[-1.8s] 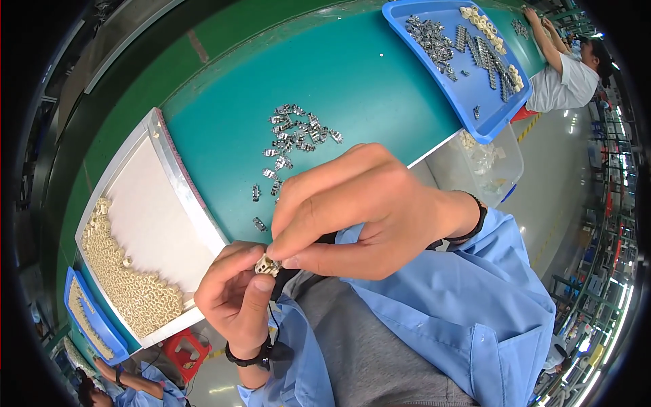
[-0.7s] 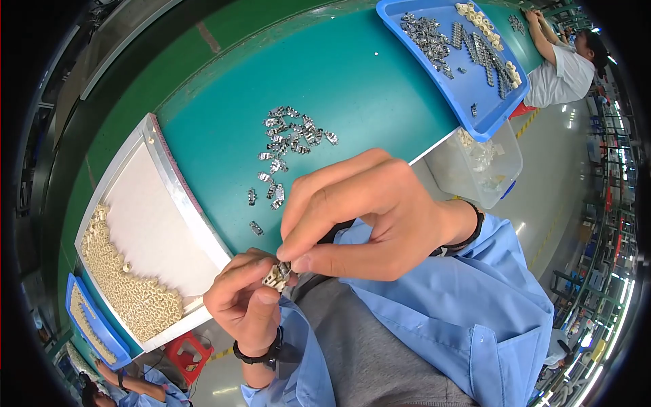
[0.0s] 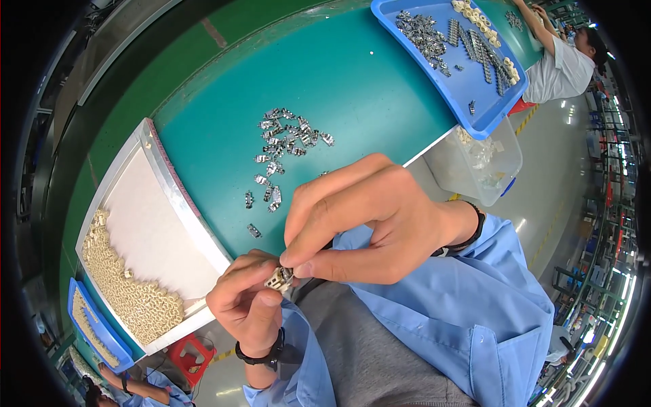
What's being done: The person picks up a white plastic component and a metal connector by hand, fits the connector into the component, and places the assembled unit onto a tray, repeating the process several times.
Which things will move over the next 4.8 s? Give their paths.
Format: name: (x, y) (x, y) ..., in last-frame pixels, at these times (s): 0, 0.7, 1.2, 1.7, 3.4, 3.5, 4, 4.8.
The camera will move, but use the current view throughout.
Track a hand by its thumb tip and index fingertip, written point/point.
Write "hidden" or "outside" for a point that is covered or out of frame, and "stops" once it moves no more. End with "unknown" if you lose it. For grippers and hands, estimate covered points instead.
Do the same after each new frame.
white plastic component: (277, 280) (256, 242) (266, 19) outside stops
white plastic component: hidden hidden hidden hidden (223, 263) (222, 283) (217, 302) (225, 284)
metal connector: (286, 274) (269, 230) hidden hidden hidden hidden hidden hidden
metal connector: hidden hidden hidden hidden (251, 246) (242, 274) hidden hidden
left hand: (274, 300)/(261, 263) (258, 256)/(252, 220) (269, 211)/(259, 196) (159, 247)/(154, 239) (242, 268)/(227, 247) (240, 283)/(232, 259) (227, 299)/(236, 270) (234, 269)/(240, 250)
right hand: (304, 267)/(292, 266) (283, 236)/(263, 219) (266, 10)/(262, 6) (281, 113)/(282, 105) (274, 232)/(258, 237) (266, 253)/(249, 262) (257, 276)/(246, 289) (260, 271)/(241, 271)

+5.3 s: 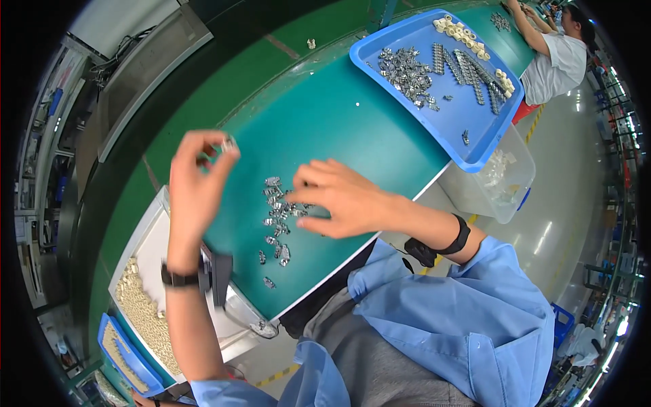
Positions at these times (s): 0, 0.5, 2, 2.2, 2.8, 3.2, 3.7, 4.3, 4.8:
white plastic component: (229, 146) (313, 43) stops
white plastic component: hidden hidden (141, 264) (247, 270) (270, 284) (276, 283) (283, 288) (282, 289) (289, 285)
metal connector: hidden hidden (312, 199) (296, 239) (274, 282) (280, 284) (287, 285) (282, 287) (265, 234)
left hand: (231, 151)/(224, 141) (225, 96)/(216, 93) (137, 268)/(136, 264) (237, 274)/(239, 257) (267, 290)/(272, 267) (277, 288)/(275, 263) (282, 295)/(279, 268) (281, 296)/(279, 269) (290, 299)/(286, 274)
right hand: (305, 216)/(288, 201) (306, 209)/(300, 203) (321, 202)/(311, 198) (303, 234)/(291, 230) (287, 281)/(279, 275) (293, 283)/(287, 277) (300, 283)/(291, 277) (296, 287)/(283, 281) (301, 287)/(291, 277)

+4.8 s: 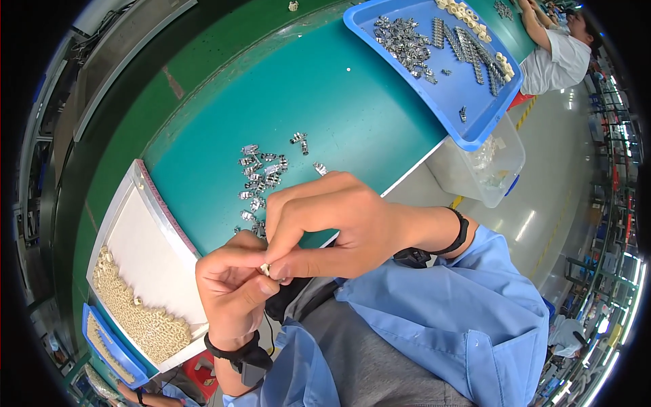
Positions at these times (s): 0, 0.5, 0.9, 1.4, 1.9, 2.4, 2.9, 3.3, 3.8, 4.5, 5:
white plastic component: (265, 269) (223, 158) (220, 38) (225, 42) stops
white plastic component: hidden hidden hidden hidden hidden (102, 280) (207, 275) (228, 295) (232, 304) (194, 122) (200, 44)
metal connector: (237, 204) (228, 157) hidden hidden hidden hidden hidden hidden hidden hidden hidden
metal connector: hidden hidden hidden hidden (314, 195) (314, 179) (265, 217) (237, 298) hidden hidden hidden
left hand: (267, 287)/(262, 255) (225, 162)/(220, 145) (220, 43)/(214, 40) (169, 61)/(163, 58) (109, 280)/(104, 277) (107, 262)/(102, 260) (210, 280)/(202, 262) (234, 297)/(228, 276) (230, 305)/(235, 274) (239, 291)/(237, 265) (205, 53)/(200, 50)
right hand: (280, 272)/(268, 259) (301, 188)/(288, 164) (320, 186)/(308, 170) (327, 185)/(318, 179) (324, 200)/(318, 195) (326, 185)/(318, 177) (283, 215)/(270, 211) (260, 286)/(245, 289) (256, 296)/(241, 305) (267, 299)/(243, 305) (320, 197)/(309, 182)

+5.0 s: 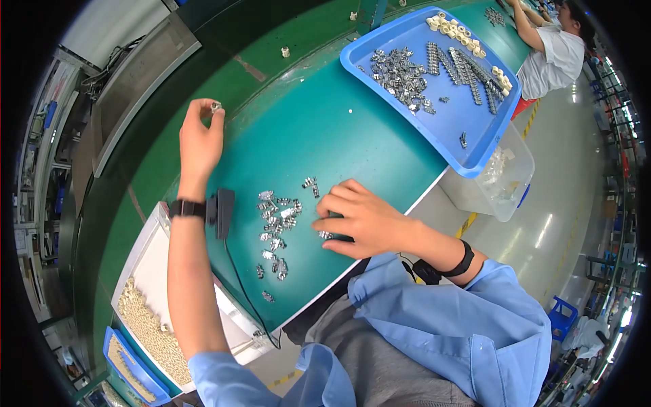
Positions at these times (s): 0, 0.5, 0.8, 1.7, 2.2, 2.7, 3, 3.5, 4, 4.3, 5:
white plastic component: (216, 106) (272, 74) stops
white plastic component: hidden hidden hidden (129, 289) (240, 336) (250, 333) (221, 220) (216, 105) (224, 101) stops
metal connector: (325, 234) (334, 232) (340, 231) (314, 241) (248, 329) (254, 325) hidden hidden hidden hidden hidden
left hand: (221, 108)/(215, 104) (211, 115)/(203, 112) (125, 279)/(122, 273) (135, 292)/(131, 284) (245, 336)/(224, 314) (257, 335)/(236, 316) (262, 318)/(244, 296) (222, 110)/(216, 105) (220, 100)/(204, 90) (187, 163)/(174, 153) (132, 316)/(127, 316)
right hand: (333, 240)/(322, 228) (333, 235)/(323, 232) (338, 244)/(328, 240) (317, 251)/(310, 251) (256, 336)/(259, 337) (265, 328)/(266, 330) (272, 316)/(258, 316) (324, 227)/(310, 212) (324, 206)/(312, 200) (324, 210)/(319, 206) (319, 230)/(316, 224)

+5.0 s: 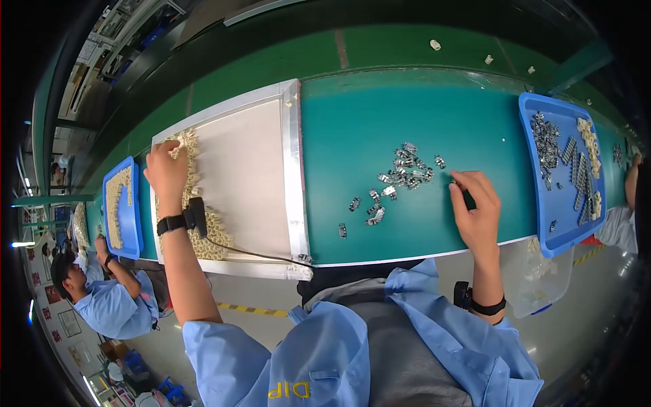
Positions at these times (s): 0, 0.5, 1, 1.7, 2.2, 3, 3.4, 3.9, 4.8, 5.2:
white plastic component: hidden hidden hidden (378, 203) (380, 211) (387, 219) (396, 205) (435, 50) (464, 55) (464, 55)
metal connector: (452, 180) (453, 173) (460, 179) (422, 196) (387, 207) (388, 209) (388, 210) (429, 48) hidden hidden
left hand: (183, 147)/(176, 145) (196, 141)/(192, 138) (221, 131)/(221, 130) (370, 213)/(371, 196) (362, 219)/(368, 197) (374, 225)/(381, 204) (379, 217)/(384, 192) (427, 56)/(426, 46) (334, 48)/(330, 37) (195, 141)/(186, 139)
right hand: (454, 186)/(457, 179) (455, 181)/(457, 173) (467, 179)/(462, 170) (419, 206)/(417, 187) (396, 217)/(393, 207) (399, 219)/(413, 216) (395, 218)/(406, 204) (446, 174)/(448, 162) (452, 181)/(447, 172) (441, 186)/(440, 182)

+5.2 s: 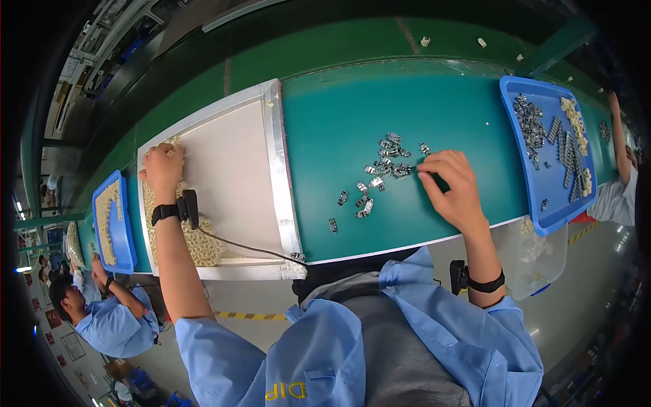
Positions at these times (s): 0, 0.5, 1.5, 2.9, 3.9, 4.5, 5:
white plastic component: hidden (176, 142) (379, 219) (400, 30) (420, 37) stops
white plastic component: hidden hidden hidden hidden hidden (204, 121) (362, 210)
metal connector: (415, 168) (424, 159) (406, 212) hidden hidden hidden hidden
metal connector: hidden hidden hidden hidden (438, 156) (439, 146) (410, 206)
left hand: (179, 149)/(170, 148) (187, 128)/(180, 127) (376, 229)/(381, 201) (402, 35)/(396, 29) (175, 142)/(173, 134) (199, 129)/(198, 128) (359, 216)/(363, 192)
right hand: (428, 173)/(427, 169) (428, 168)/(427, 156) (415, 217)/(414, 208) (445, 146)/(446, 129) (446, 161)/(442, 151) (443, 155)/(440, 142) (418, 212)/(422, 200)

